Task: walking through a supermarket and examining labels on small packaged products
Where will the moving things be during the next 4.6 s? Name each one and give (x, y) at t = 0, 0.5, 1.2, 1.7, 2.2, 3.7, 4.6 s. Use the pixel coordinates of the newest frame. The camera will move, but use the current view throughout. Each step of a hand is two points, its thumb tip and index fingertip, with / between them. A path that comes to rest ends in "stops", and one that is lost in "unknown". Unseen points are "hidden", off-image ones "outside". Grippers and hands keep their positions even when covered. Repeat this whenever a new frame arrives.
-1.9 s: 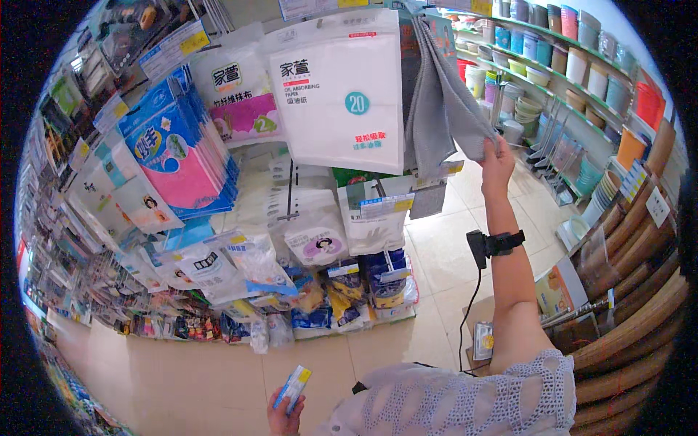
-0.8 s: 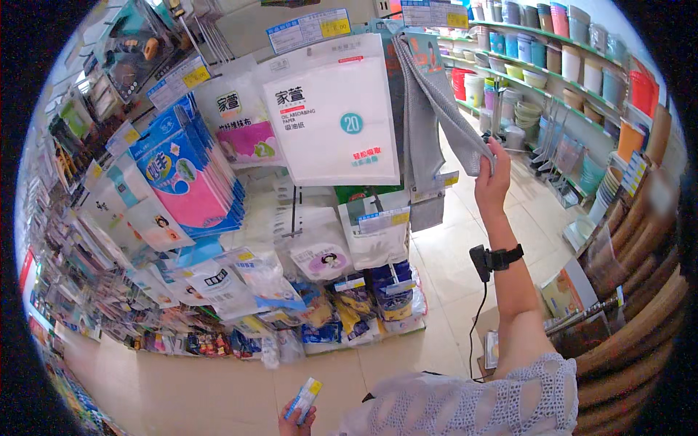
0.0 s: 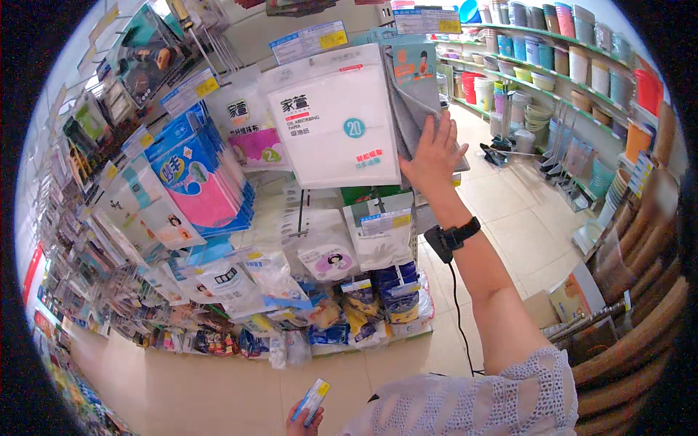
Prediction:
gray cleaning cloth: (412, 122) (436, 112) (440, 122) hidden hidden hidden hidden
stack of blue and yellow price labels: (312, 401) (311, 408) (313, 403) (279, 413) outside outside outside
left hand: (317, 411)/(309, 402) (309, 418)/(305, 410) (317, 415)/(311, 405) (272, 423)/(272, 413) outside outside outside
right hand: (402, 154)/(432, 120) (456, 128)/(463, 126) (454, 154)/(462, 143) (324, 361)/(318, 354) (293, 422)/(292, 420) (299, 423)/(298, 421) (307, 425)/(303, 422)

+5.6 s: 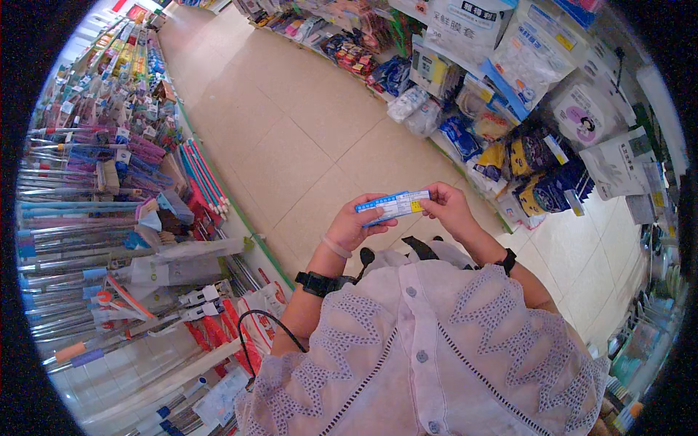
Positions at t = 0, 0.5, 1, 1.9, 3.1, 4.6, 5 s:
stack of blue and yellow price labels: (392, 207) (398, 208) (417, 209) (515, 230) (604, 298) (642, 206) (651, 193)
left hand: (381, 209)/(385, 198) (388, 211)/(391, 198) (407, 210)/(410, 200) (511, 223)/(515, 221) (609, 294)/(606, 294) (642, 203)/(642, 203) (652, 190)/(651, 189)
right hand: (422, 202)/(422, 196) (428, 204)/(428, 197) (458, 199)/(455, 194) (519, 292)/(520, 288) (605, 333)/(603, 332) (671, 257)/(670, 256) (675, 254)/(673, 254)

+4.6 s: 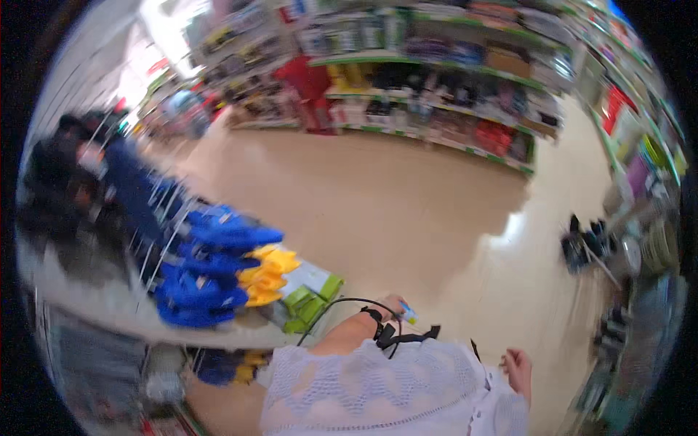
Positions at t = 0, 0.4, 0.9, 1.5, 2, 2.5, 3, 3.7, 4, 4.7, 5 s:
stack of blue and yellow price labels: (407, 313) (439, 267) (465, 197) (541, 144) (571, 132) (584, 118) (591, 96) (563, 45) (550, 38) (522, 27) (505, 26)
left hand: (400, 312)/(405, 309) (434, 264)/(437, 261) (463, 195)/(463, 193) (540, 141)/(541, 143) (571, 128)/(571, 131) (582, 116)/(582, 118) (590, 94)/(590, 95) (562, 44)/(561, 44) (549, 37)/(548, 38) (521, 25)/(520, 27) (504, 25)/(503, 26)
right hand: (506, 357)/(507, 352) (551, 312)/(550, 311) (565, 173)/(563, 173) (595, 157)/(594, 160) (613, 145)/(612, 147) (616, 133)/(615, 134) (624, 127)/(623, 128) (583, 57)/(582, 58) (561, 43)/(560, 44) (526, 28)/(526, 29) (507, 26)/(507, 27)

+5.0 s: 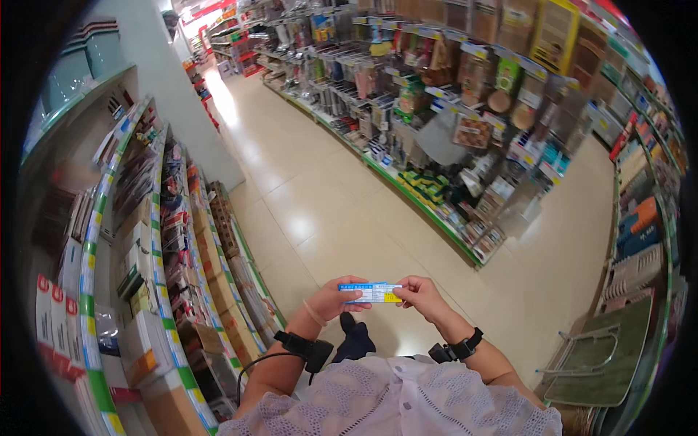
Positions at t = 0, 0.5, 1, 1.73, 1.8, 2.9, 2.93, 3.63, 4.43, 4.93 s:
stack of blue and yellow price labels: (371, 292) (305, 197) (287, 131) (253, 106) (254, 103) (247, 75) (248, 74) (261, 57) stops
left hand: (360, 294)/(366, 286) (297, 194)/(304, 192) (281, 129)/(285, 130) (248, 105)/(252, 106) (250, 102)/(254, 104) (244, 74)/(246, 75) (244, 74)/(246, 75) (258, 56)/(261, 57) stops
right hand: (395, 292)/(395, 292) (324, 194)/(325, 198) (303, 130)/(305, 133) (263, 101)/(264, 104) (264, 99)/(266, 102) (253, 72)/(254, 73) (254, 71)/(255, 73) (267, 56)/(267, 57) (269, 48)/(269, 48) (268, 49)/(268, 50)

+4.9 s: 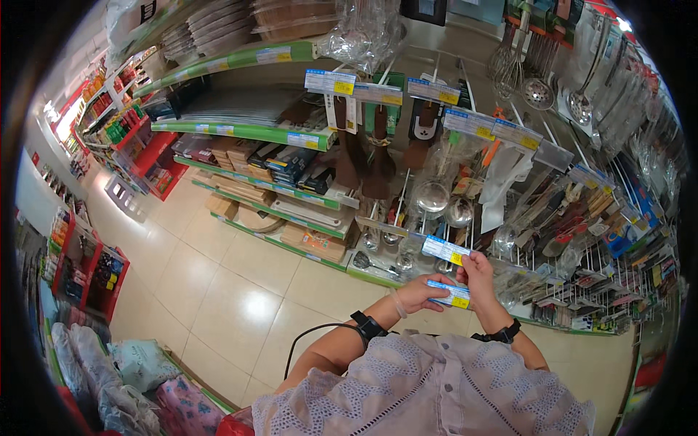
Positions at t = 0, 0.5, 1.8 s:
stack of blue and yellow price labels: (448, 294) (446, 294) (469, 298)
single blue and yellow price label: (446, 251) (450, 254) (466, 269)
left hand: (447, 291)/(453, 285) (446, 293)/(448, 285) (469, 297)/(477, 285)
right hand: (465, 257)/(463, 259) (466, 263)/(464, 264) (478, 278)/(481, 278)

